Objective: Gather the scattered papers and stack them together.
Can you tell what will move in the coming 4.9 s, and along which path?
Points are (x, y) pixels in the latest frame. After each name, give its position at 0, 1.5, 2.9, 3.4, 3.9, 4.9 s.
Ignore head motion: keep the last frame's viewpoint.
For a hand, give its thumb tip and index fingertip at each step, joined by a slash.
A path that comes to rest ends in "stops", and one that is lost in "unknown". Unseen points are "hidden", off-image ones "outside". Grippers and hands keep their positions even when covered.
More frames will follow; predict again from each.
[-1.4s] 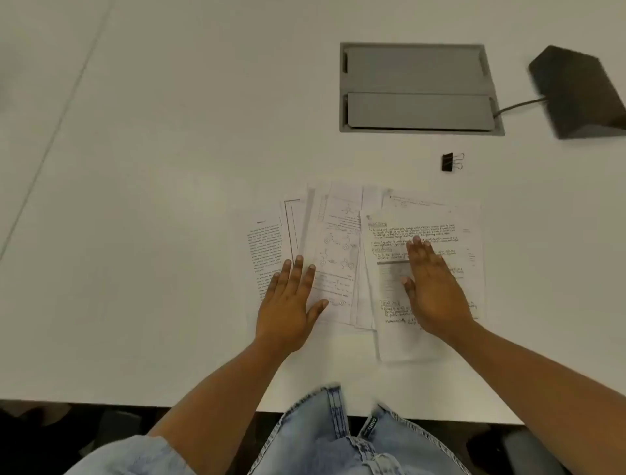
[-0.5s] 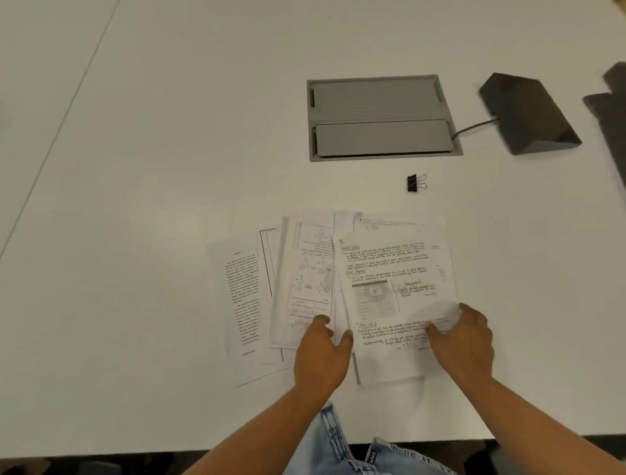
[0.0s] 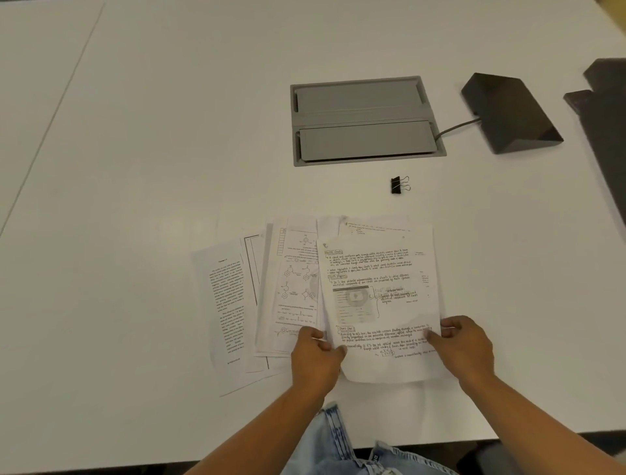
handwritten notes paper: (381, 307) (273, 309) (274, 296) hidden hidden hidden
printed question papers: (393, 274) (404, 296) (369, 278) (349, 291) (380, 263) (343, 319)
left hand: (344, 351)/(327, 340) (230, 332)/(232, 323) (245, 321)/(252, 307) (261, 301)/(266, 291) (251, 305)/(263, 298) (281, 305)/(289, 296)
right hand: (422, 330)/(439, 325) (440, 313)/(447, 326) (403, 298)/(397, 289) (390, 305)/(387, 297) (428, 285)/(416, 278) (384, 304)/(375, 294)

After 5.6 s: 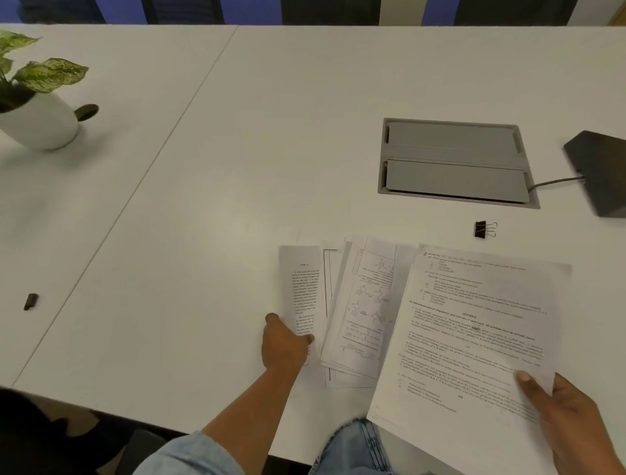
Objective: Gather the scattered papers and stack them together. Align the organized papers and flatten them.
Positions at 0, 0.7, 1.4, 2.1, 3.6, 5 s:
white two-column text sheet: (305, 304) (249, 281) (421, 322) (420, 307) (314, 302) (313, 306)
left hand: (313, 336)/(283, 324) (208, 295)/(212, 293) (357, 312)/(359, 311) (375, 321)/(367, 294) (285, 324)/(281, 317) (285, 326)/(280, 316)
right hand: (519, 374)/(518, 361) (514, 363)/(507, 354) (451, 345)/(446, 334) (462, 342)/(458, 315) (451, 362)/(501, 362) (493, 358)/(496, 357)

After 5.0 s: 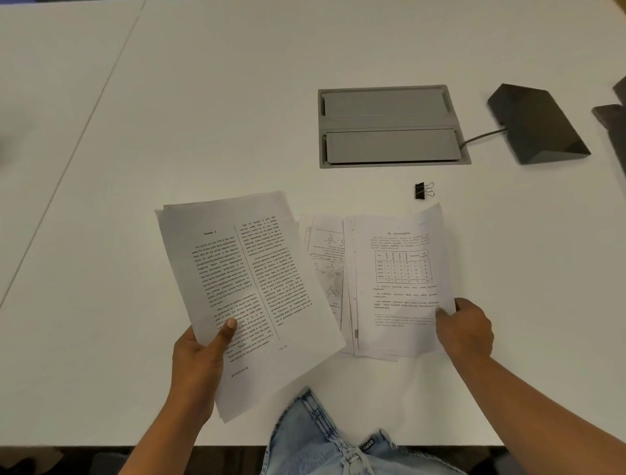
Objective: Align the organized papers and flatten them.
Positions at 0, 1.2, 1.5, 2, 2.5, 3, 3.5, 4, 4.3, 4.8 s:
papers with small table and text: (401, 284) (403, 260) (364, 263) (335, 275) (302, 286) (245, 300) (240, 304) (224, 305) (223, 300) (252, 284)
papers with long list table: hidden hidden hidden (397, 269) (397, 269) (387, 285) (352, 279) (348, 269) (386, 255) (329, 278)
left hand: (231, 319)/(226, 310) (271, 292)/(278, 287) (269, 289)/(285, 283) (293, 294)/(297, 284) (250, 304)/(258, 298) (197, 320)/(206, 315) (192, 324)/(200, 319) (180, 326)/(187, 321) (179, 318)/(187, 314) (270, 302)/(279, 300)
right hand: (439, 310)/(442, 309) (457, 298)/(446, 293) (423, 299)/(420, 285) (383, 318)/(392, 285) (407, 289)/(390, 300) (403, 316)/(442, 303) (368, 313)/(400, 303) (398, 295)/(402, 309) (448, 292)/(448, 283) (417, 301)/(412, 288)

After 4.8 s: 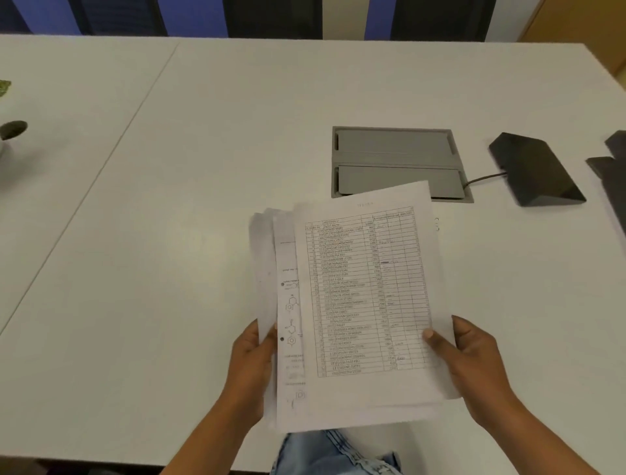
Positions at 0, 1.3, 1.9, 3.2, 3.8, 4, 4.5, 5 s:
papers with long list table: (370, 299) (382, 295) (427, 340) (493, 355) (492, 327) (498, 318) (538, 317) hidden
mostly blank papers with short table: hidden hidden (338, 313) (375, 294) (368, 278) (404, 296) (402, 318) (414, 344)
grey two-column text sheet: hidden hidden hidden hidden (280, 260) (312, 257) (290, 281) (303, 311)
left hand: (285, 322)/(292, 321) (330, 295)/(334, 284) (327, 353)/(294, 339) (323, 318)/(327, 318) (301, 321)/(299, 326) (330, 335)/(327, 329) (320, 314)/(322, 306) (304, 315)/(314, 312)
right hand: (424, 330)/(420, 317) (408, 316)/(407, 300) (470, 369)/(464, 364) (522, 391)/(519, 395) (506, 359)/(503, 355) (466, 340)/(458, 337) (470, 323)/(443, 325) (443, 348)/(437, 349)

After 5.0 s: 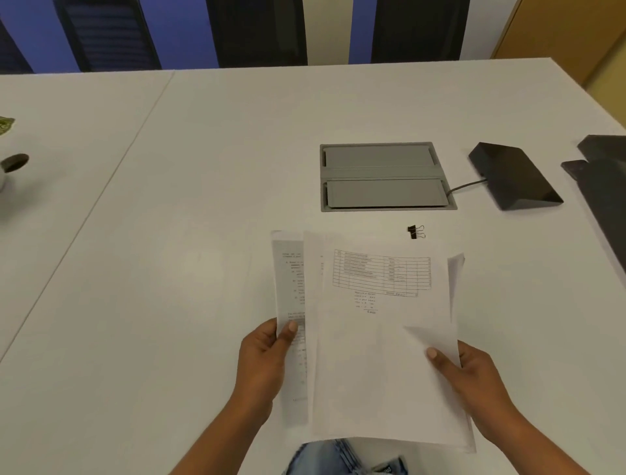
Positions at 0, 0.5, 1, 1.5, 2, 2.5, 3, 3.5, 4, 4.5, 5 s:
mostly blank papers with short table: (386, 338) (406, 319) (428, 284) (412, 277) hidden hidden hidden hidden hidden hidden hidden
grey two-column text sheet: (292, 318) (240, 257) (324, 297) (340, 317) (348, 340) (351, 362) (355, 354) (373, 269) (349, 259) (328, 297) (254, 330)
marking scheme and bordered papers: hidden hidden hidden hidden hidden (371, 275) (371, 275) (371, 275) (371, 275) (371, 275) (384, 310)
left hand: (293, 323)/(303, 319) (194, 277)/(199, 273) (249, 291)/(263, 279) (308, 309)/(298, 298) (307, 324)/(306, 317) (308, 324)/(306, 310) (322, 322)/(319, 306) (334, 267)/(327, 243) (316, 251)/(310, 230) (298, 304)/(299, 300) (233, 349)/(233, 346)
right hand: (428, 348)/(423, 349) (448, 336)/(440, 330) (411, 325)/(405, 323) (397, 327)/(386, 322) (415, 315)/(389, 318) (386, 328)/(378, 315) (377, 340)/(369, 323) (378, 285)/(390, 260) (380, 273)/(374, 277) (380, 279)/(364, 284) (400, 352)/(439, 344)

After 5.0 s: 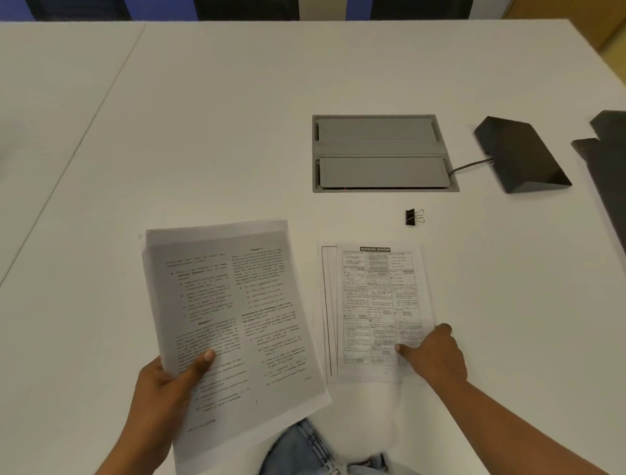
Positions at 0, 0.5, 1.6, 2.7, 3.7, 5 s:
grey two-column text sheet: (235, 333) (226, 349) (231, 313) hidden hidden hidden
marking scheme and bordered papers: (379, 311) (384, 317) (377, 331) (257, 355) (198, 369) hidden
sheet with eye diagrams: hidden hidden hidden (374, 316) (402, 280) (338, 259)
left hand: (211, 356)/(212, 350) (201, 367)/(198, 357) (257, 332)/(258, 319) (233, 349)/(235, 331) (192, 365)/(198, 351) (309, 249)/(303, 236)
right hand: (393, 347)/(434, 338) (429, 339)/(431, 344) (440, 348)/(427, 336) (404, 316)/(394, 327) (426, 325)/(421, 316) (359, 252)/(369, 226)

